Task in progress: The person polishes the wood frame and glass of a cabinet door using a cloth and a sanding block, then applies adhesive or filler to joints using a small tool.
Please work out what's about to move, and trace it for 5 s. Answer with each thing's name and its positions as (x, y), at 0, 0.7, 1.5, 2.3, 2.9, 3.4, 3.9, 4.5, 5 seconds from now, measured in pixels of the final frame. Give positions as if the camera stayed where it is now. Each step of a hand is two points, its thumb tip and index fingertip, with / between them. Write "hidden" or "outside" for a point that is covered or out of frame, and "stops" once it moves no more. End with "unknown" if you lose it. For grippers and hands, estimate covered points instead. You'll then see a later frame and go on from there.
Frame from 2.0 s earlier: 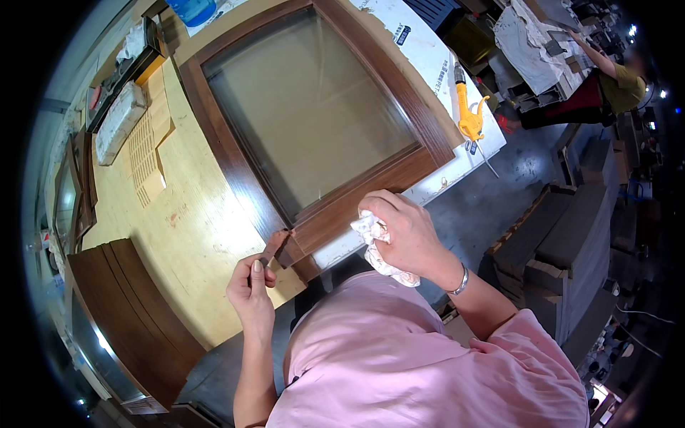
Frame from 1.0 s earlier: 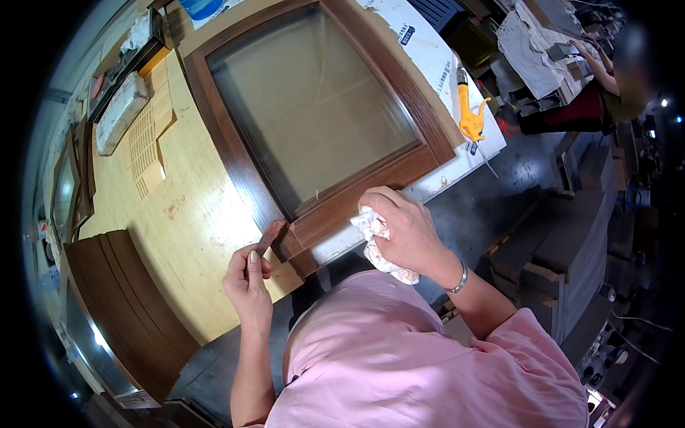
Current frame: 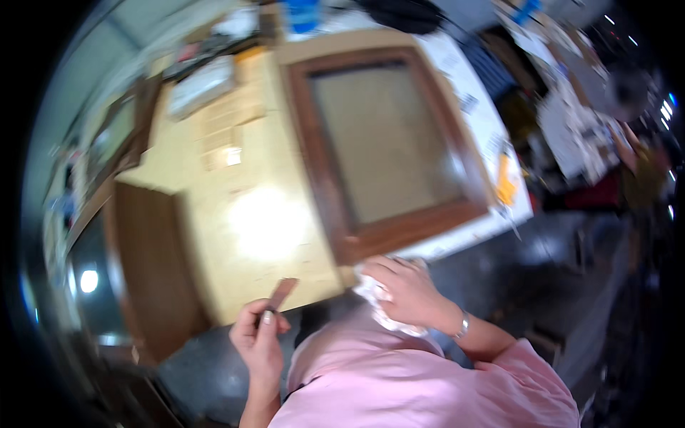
stained white cloth: (379, 300) (157, 327) (137, 323) (85, 342) (136, 321) (119, 325) (106, 244) (95, 240) (65, 272)
large wood-framed glass cabinet door: (94, 276) (94, 276) (94, 276) (94, 276) (119, 259) (115, 262) (114, 276) (111, 288) (81, 306)
small putty scraper: (280, 294) (95, 380) (92, 279) hidden hidden hidden hidden hidden hidden
left hand: (267, 311)/(270, 301) (102, 390)/(100, 384) (93, 281)/(94, 277) (108, 366)/(80, 330) (134, 324)/(137, 316) (125, 338)/(137, 348) (113, 254)/(107, 236) (108, 257)/(104, 235) (54, 272)/(59, 251)
right hand: (382, 296)/(364, 271) (166, 326)/(131, 303) (145, 329)/(123, 307) (83, 347)/(69, 308) (140, 262)/(152, 232) (147, 253)/(156, 227) (146, 256)/(154, 231) (145, 253)/(151, 229) (94, 275)/(75, 233)

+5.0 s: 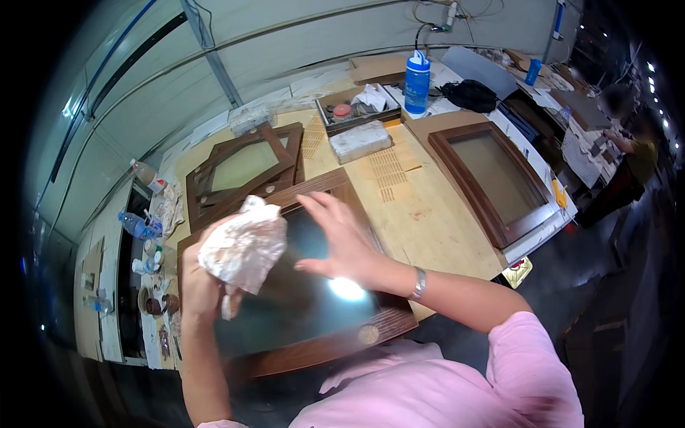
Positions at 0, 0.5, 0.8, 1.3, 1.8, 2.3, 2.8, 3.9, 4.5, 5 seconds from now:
stained white cloth: (244, 248) (230, 290) (227, 266) (210, 282) (218, 246) (303, 263) (235, 323) (170, 297) (272, 288) (276, 305)
left hand: (225, 240)/(237, 223) (153, 293)/(153, 271) (162, 304)/(171, 256) (138, 245)/(147, 228) (264, 237)/(275, 221) (358, 324)/(379, 316) (295, 343)/(300, 334) (170, 291)/(171, 275) (167, 303)/(164, 296) (196, 305)/(196, 296)
right hand: (307, 257)/(304, 200) (289, 277)/(284, 260) (256, 317)/(240, 278) (374, 227)/(382, 197) (355, 230)/(368, 225) (353, 228)/(365, 223) (361, 227)/(373, 219) (355, 234)/(377, 207) (297, 337)/(280, 311) (294, 322)/(292, 316)

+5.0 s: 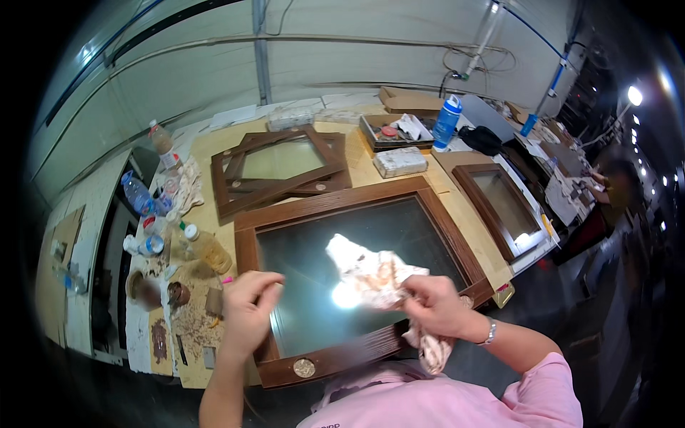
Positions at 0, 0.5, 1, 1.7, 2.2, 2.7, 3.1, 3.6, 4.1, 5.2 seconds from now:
stained white cloth: (385, 284) (444, 249) (438, 250) (439, 249) (437, 260) (440, 260) (437, 266) (441, 266) (436, 256) (444, 255)
large wood-framed glass cabinet door: (353, 273) (353, 273) (353, 273) (353, 273) (353, 273) (355, 267) (351, 271) (349, 266) (319, 257) (316, 245)
yellow air blow gun: (228, 323) (228, 323) (228, 323) (228, 323) (228, 323) (227, 307) (210, 293) (201, 365) (398, 419) (410, 369)
left hand: (277, 287)/(278, 276) (304, 222)/(293, 225) (304, 224)/(296, 228) (301, 226)/(294, 228) (202, 315)/(202, 318) (231, 317)/(219, 314) (227, 308)/(220, 312) (212, 361)/(201, 351) (398, 415)/(386, 411) (414, 374)/(404, 365)
right hand: (408, 296)/(404, 291) (465, 253)/(477, 255) (450, 268)/(460, 265) (453, 268)/(462, 264) (456, 299)/(446, 291) (453, 334)/(441, 303) (449, 330)/(440, 309) (444, 327)/(434, 310) (451, 301)/(444, 291) (457, 295)/(448, 283)

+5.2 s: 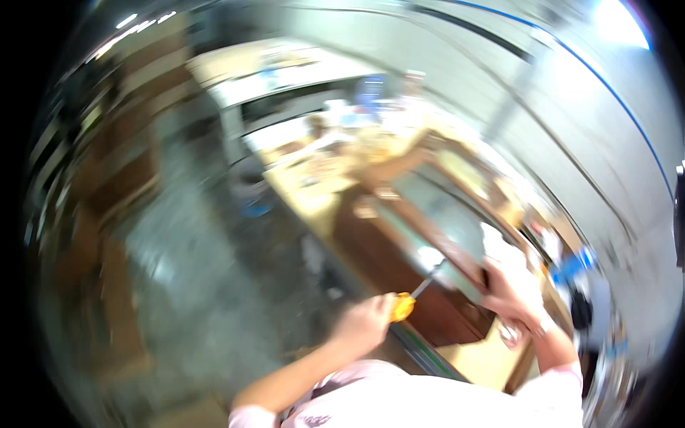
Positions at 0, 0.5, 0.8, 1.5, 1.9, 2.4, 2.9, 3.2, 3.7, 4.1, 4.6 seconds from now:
stained white cloth: (505, 257) (511, 280) (513, 276) (513, 280) (499, 281) (493, 284) (495, 283) (495, 281) (519, 337) (492, 339) (488, 341)
large wood-framed glass cabinet door: (444, 209) (444, 219) (447, 217) (450, 220) (444, 226) (442, 229) (444, 229) (446, 231) (444, 235) (439, 235) (434, 235)
yellow air blow gun: (402, 306) (371, 292) (393, 312) (349, 317) (341, 306) (314, 279) (353, 323) (344, 320) (389, 330) (396, 323) (348, 315)
left hand: (390, 327)/(397, 311) (359, 305)/(372, 277) (370, 311)/(389, 287) (337, 322)/(344, 299) (331, 312)/(336, 288) (316, 302)/(322, 277) (344, 332)/(359, 310) (333, 327)/(348, 303) (367, 336)/(393, 312) (391, 332)/(407, 311) (350, 324)/(359, 299)
right hand: (484, 297)/(489, 281) (480, 301)/(482, 284) (479, 298)/(482, 281) (480, 296)/(481, 280) (463, 306)/(468, 288) (448, 316)/(462, 291) (449, 318)/(463, 293) (449, 315)/(463, 294) (513, 296)/(523, 299) (493, 291)/(499, 308) (491, 292)/(495, 301)

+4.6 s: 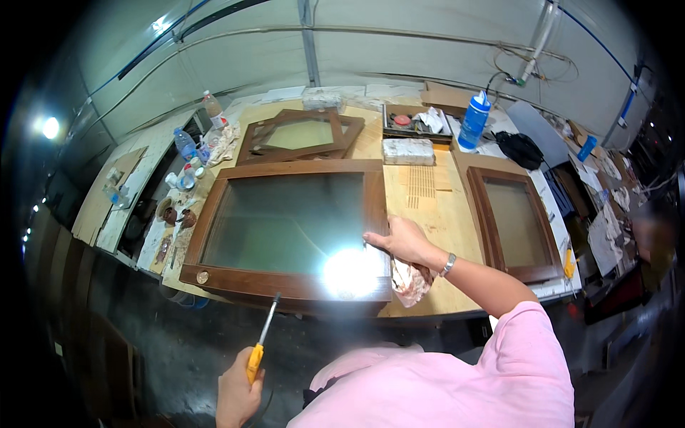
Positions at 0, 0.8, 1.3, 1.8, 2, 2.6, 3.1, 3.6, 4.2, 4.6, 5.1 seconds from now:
stained white cloth: (410, 278) (424, 284) (435, 302) (340, 186) (247, 194) (311, 269) (362, 224) (348, 226) (273, 184) (185, 209) (195, 228)
large wood-framed glass cabinet door: (289, 225) (297, 230) (317, 235) (255, 209) (255, 209) (304, 227) (302, 229) (306, 232) (313, 230) (301, 229) (305, 233)
yellow air blow gun: (255, 360) (184, 303) (218, 244) (205, 226) hidden hidden hidden hidden hidden hidden hidden
left hand: (253, 368)/(244, 346) (189, 312)/(180, 298) (220, 256)/(211, 244) (215, 208)/(210, 186) (252, 223)/(255, 182) (299, 257)/(319, 250) (353, 222)/(377, 217) (308, 243)/(318, 239) (274, 238)/(290, 231) (182, 214)/(189, 205) (194, 224)/(201, 215)
right hand: (367, 237)/(389, 234) (388, 237)/(395, 234) (408, 241)/(431, 249) (343, 148)/(351, 158) (253, 179)/(265, 166) (389, 213)/(401, 211) (385, 215)/(392, 215) (388, 210)/(392, 214) (387, 207)/(389, 214) (390, 210)/(393, 215) (392, 302)/(399, 312)

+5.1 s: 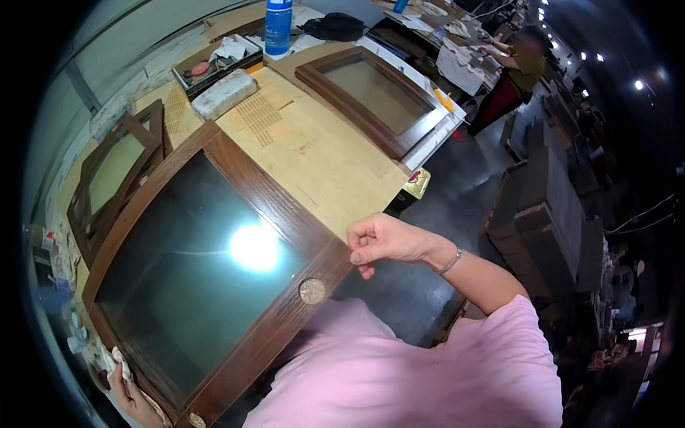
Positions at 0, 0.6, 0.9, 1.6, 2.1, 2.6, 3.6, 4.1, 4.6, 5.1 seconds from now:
stained white cloth: (131, 380) (125, 368) (125, 373) (118, 359) (113, 385) hidden hidden (133, 217) (106, 331) (146, 420)
large wood-framed glass cabinet door: (198, 273) (198, 273) (191, 278) (195, 292) (196, 298) (232, 246) (224, 268) (219, 280) (206, 315) hidden
left hand: (126, 379)/(119, 364) (126, 375)/(115, 358) (132, 375)/(125, 363) (144, 384)/(139, 367) (130, 397)/(119, 386) (102, 283)/(98, 267) (353, 223)/(365, 189) (134, 214)/(137, 199) (90, 358)/(91, 351) outside/(128, 425)
right hand: (350, 258)/(363, 259) (361, 255)/(368, 254) (313, 310)/(301, 294) (291, 337)/(273, 334) (297, 345)/(275, 338) (266, 348)/(249, 336) (280, 360)/(271, 342) (259, 356)/(241, 343) (272, 382)/(256, 373) unknown

